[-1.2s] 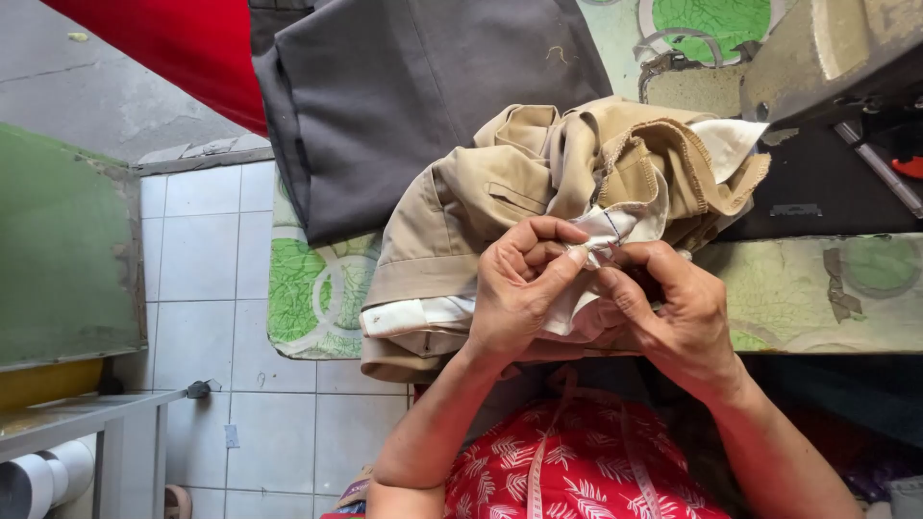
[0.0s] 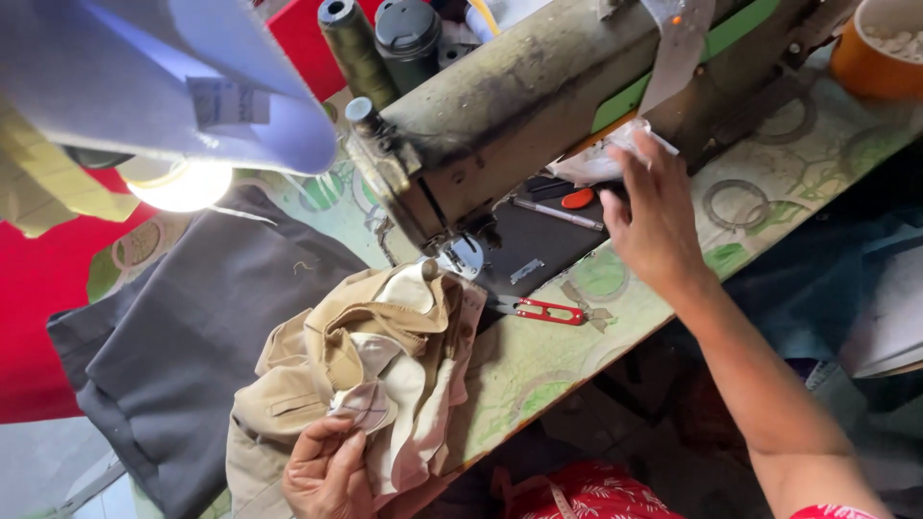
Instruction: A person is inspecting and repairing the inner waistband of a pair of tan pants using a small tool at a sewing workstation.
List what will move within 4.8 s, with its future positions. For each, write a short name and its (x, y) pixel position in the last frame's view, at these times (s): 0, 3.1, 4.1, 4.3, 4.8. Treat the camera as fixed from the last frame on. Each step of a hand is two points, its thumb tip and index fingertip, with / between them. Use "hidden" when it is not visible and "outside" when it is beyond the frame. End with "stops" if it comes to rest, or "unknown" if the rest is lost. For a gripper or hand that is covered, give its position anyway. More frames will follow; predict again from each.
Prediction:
tan pants with white lining: (353, 382) (320, 397) stops
red-handled seam ripper: hidden (651, 285) (397, 367) (392, 368) (393, 376)
white plastic bag: (606, 156) (548, 202) stops
left hand: (361, 435)/(347, 424) (348, 390)/(341, 365) (348, 396)/(345, 368) stops
right hand: (608, 191)/(613, 151) (669, 292)/(659, 285) (394, 382)/(385, 364) (392, 382)/(382, 368) (389, 388)/(383, 379)

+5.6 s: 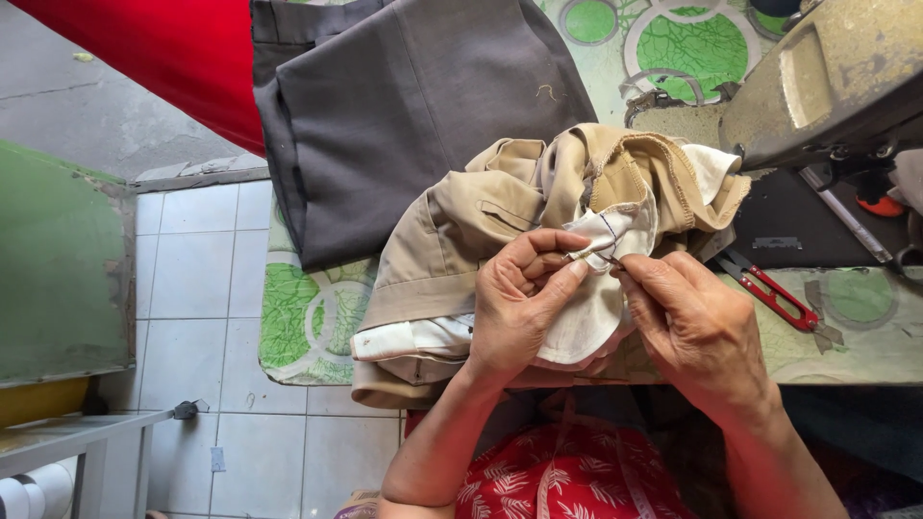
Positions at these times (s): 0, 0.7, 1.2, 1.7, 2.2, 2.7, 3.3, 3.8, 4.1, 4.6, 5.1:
red-handled seam ripper: (620, 265) (621, 278) (631, 277) (669, 297) (754, 324) (760, 321) (760, 321) (760, 321) (760, 321) (743, 307) (733, 299)
red thread snips: (769, 291) (769, 291) (769, 291) (769, 291) (769, 291) (766, 274) (633, 278) (624, 265) (616, 267) (701, 267) (799, 310)
left hand: (588, 268)/(585, 245) (589, 270)/(588, 247) (594, 268)/(583, 247) (585, 257)/(576, 240) (590, 263)/(581, 248) (591, 267)/(580, 250) (591, 271)/(580, 253) (593, 270)/(585, 254) (593, 271)/(583, 250) (589, 267)/(579, 249) (584, 274)/(616, 254)
right hand: (625, 282)/(619, 264) (615, 275)/(611, 265) (606, 271)/(590, 279) (632, 274)/(626, 261) (740, 298)/(746, 281) (787, 280)/(781, 269) (623, 291)/(629, 267) (616, 282)/(626, 261) (605, 276)/(608, 268) (694, 276)/(695, 253) (745, 303)/(762, 282)

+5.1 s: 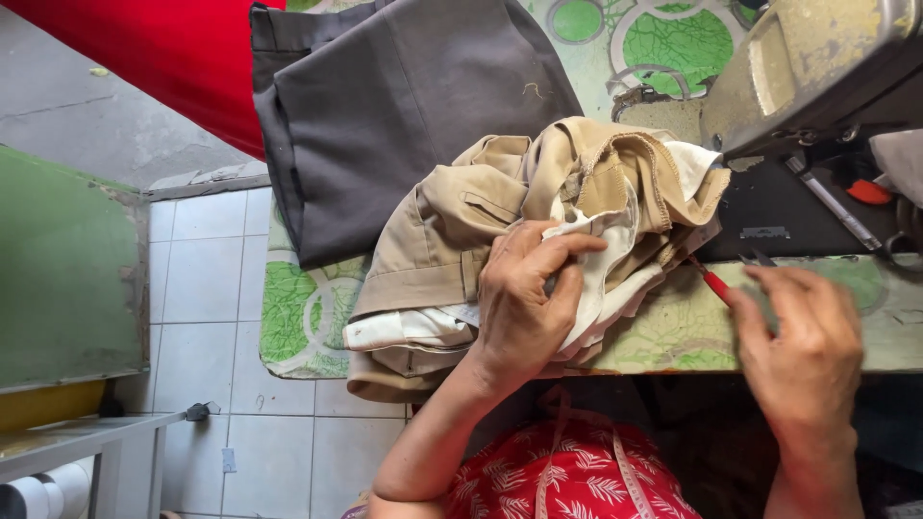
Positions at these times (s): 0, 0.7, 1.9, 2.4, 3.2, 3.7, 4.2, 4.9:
red-handled seam ripper: (715, 284) (647, 291) (585, 260) (572, 265) (572, 257) (629, 294) (736, 317) (736, 317)
red thread snips: (761, 262) (761, 262) (761, 262) (761, 262) (761, 262) (761, 262) (774, 269) (638, 280)
left hand: (568, 263)/(598, 242) (574, 252)/(579, 233) (572, 252)/(576, 234) (574, 255)/(573, 238) stops
right hand: (736, 292)/(752, 271) (650, 305)/(648, 286) (611, 280)/(612, 259) (604, 274)/(598, 268) (598, 263)/(592, 266) (624, 282)/(624, 275) (779, 279)/(785, 269) (630, 296)/(638, 275)

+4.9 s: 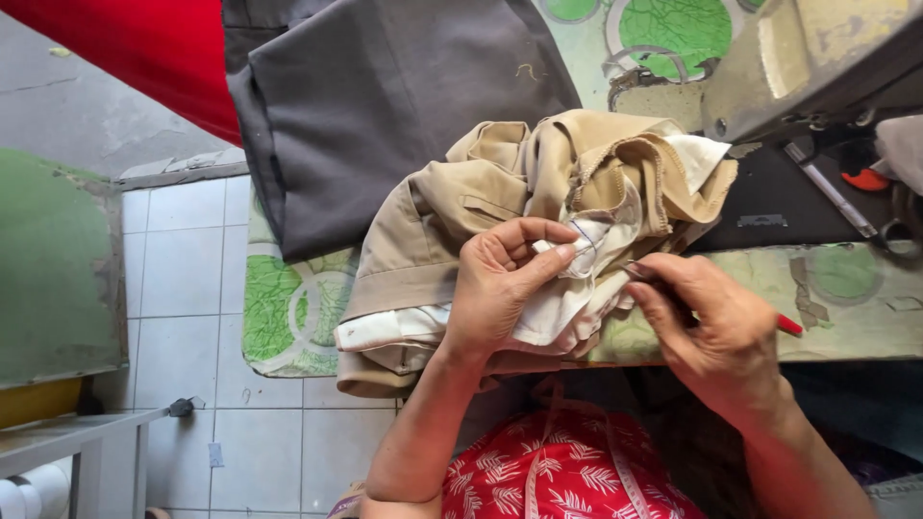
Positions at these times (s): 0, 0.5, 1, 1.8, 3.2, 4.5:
red-handled seam ripper: (786, 324) (786, 324) (786, 324) (736, 306) (598, 261) (585, 251)
red thread snips: (649, 277) (610, 263) (598, 262) (773, 269) stops
right hand: (631, 289)/(639, 268) (603, 274)/(605, 255) (589, 268)/(591, 265) (710, 304)/(727, 273) (610, 270)/(606, 253) (604, 258)/(590, 255)

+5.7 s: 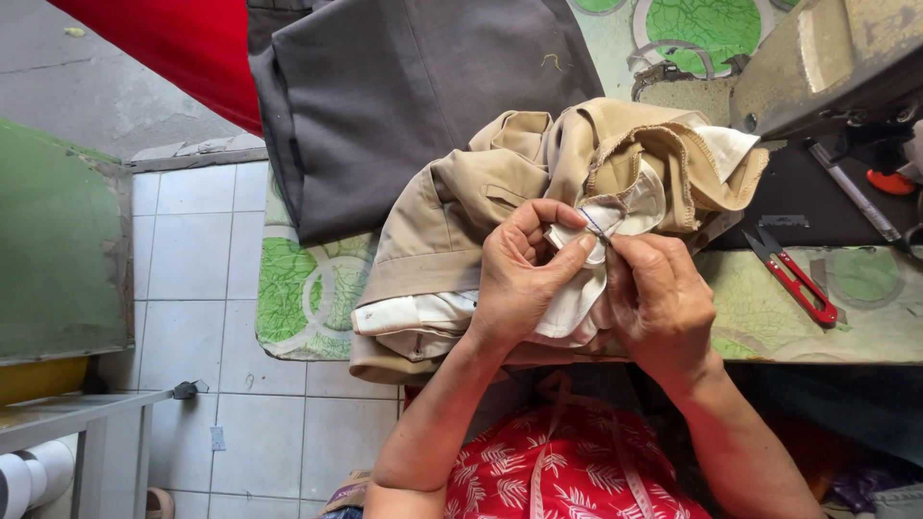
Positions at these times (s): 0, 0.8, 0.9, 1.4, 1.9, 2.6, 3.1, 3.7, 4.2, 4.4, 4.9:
tan pants with white lining: (552, 228) (561, 230) (562, 229) (571, 235) (570, 240) (567, 240) (570, 244) (569, 255) (568, 250) (570, 252) (570, 239)
red-handled seam ripper: (607, 242) (725, 273) (737, 279) (831, 320) stops
left hand: (591, 240)/(580, 221) (592, 242)/(578, 224) (607, 267)/(583, 224) (572, 208)/(588, 159) (588, 158)/(595, 102) (572, 169)/(573, 106) (582, 176)/(586, 136) (660, 250)/(618, 188) (590, 245)/(614, 215) (549, 227)/(574, 215) (543, 248)/(545, 224)
right hand: (610, 246)/(611, 242) (726, 270)/(726, 274) (715, 270)/(721, 265) (613, 216)/(621, 204) (614, 168)/(614, 151) (598, 177)/(607, 154) (612, 176)/(610, 166) (626, 201)/(627, 182) (623, 220)/(626, 201) (615, 250)/(606, 258) (587, 292)/(565, 284)

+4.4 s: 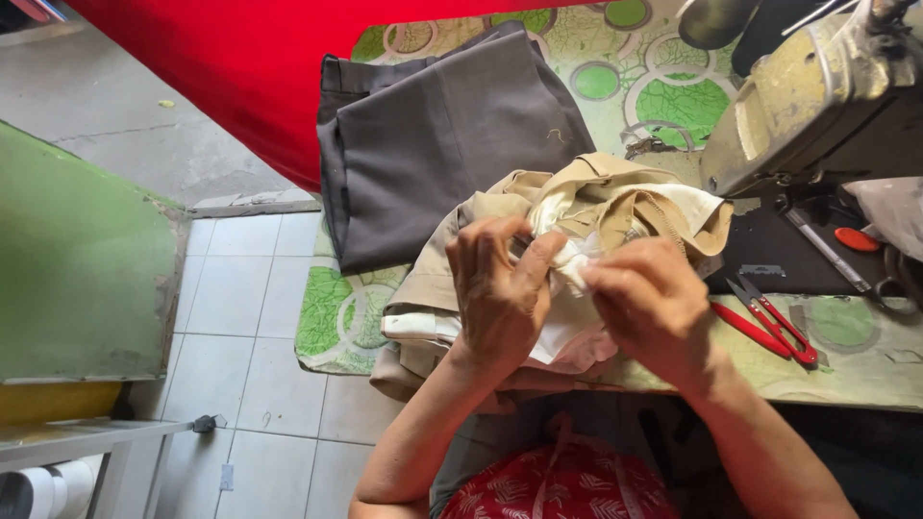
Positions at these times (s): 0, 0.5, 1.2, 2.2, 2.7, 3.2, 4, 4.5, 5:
tan pants with white lining: (555, 271) (556, 262) (564, 263) (542, 260) (541, 251) (542, 251) (545, 252) stops
red-handled seam ripper: (748, 329) (748, 329) (734, 304) (562, 279) (564, 276) (564, 274) (568, 276) stops
left hand: (539, 252)/(557, 242) (537, 271)/(539, 252) (565, 286)/(558, 265) (556, 281)/(547, 260) (557, 279)/(549, 256) (556, 280)/(550, 256) (562, 283)/(555, 258) stops
right hand: (591, 272)/(584, 277) (568, 303)/(551, 296) (764, 299)/(763, 300) (578, 292)/(570, 277) (582, 292)/(576, 275) (586, 289)/(576, 275) (586, 291)/(581, 278) (579, 288)/(570, 283) (586, 289)/(580, 286)

